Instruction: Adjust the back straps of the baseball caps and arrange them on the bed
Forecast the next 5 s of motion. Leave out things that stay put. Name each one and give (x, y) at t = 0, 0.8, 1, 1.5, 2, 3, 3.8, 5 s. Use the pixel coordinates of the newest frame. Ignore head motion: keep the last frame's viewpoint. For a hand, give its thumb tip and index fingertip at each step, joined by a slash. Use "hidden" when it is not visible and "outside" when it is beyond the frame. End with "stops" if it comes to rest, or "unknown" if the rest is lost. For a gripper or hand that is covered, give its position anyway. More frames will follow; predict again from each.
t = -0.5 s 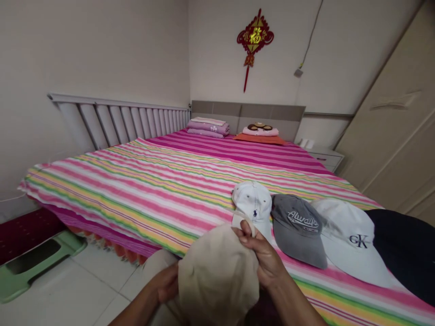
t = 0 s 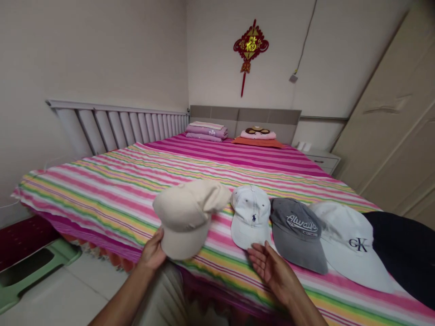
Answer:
beige baseball cap: (187, 216) (188, 202) (187, 204) (187, 204) (187, 204) (187, 204) (187, 204) hidden
white cap with polo logo: (250, 215) (248, 216) (244, 226) (245, 294) outside (249, 319) (194, 186) (193, 201)
gray cap with Always lettering: (298, 233) (298, 233) (298, 233) (298, 233) (298, 233) (298, 233) (298, 233) (251, 263)
left hand: (167, 231)/(168, 221) (179, 213)/(177, 208) (205, 216)/(215, 226) (225, 243)/(233, 236) (247, 267)/(245, 268) (231, 249)/(233, 256) (173, 192)/(176, 186) (230, 238)/(236, 235)
right hand: (261, 239)/(254, 245) (256, 243)/(260, 243) (256, 258)/(256, 255) (281, 275)/(260, 259) (259, 269)/(261, 277) (259, 281)/(251, 271) (287, 249)/(287, 248) (273, 321)/(273, 323)

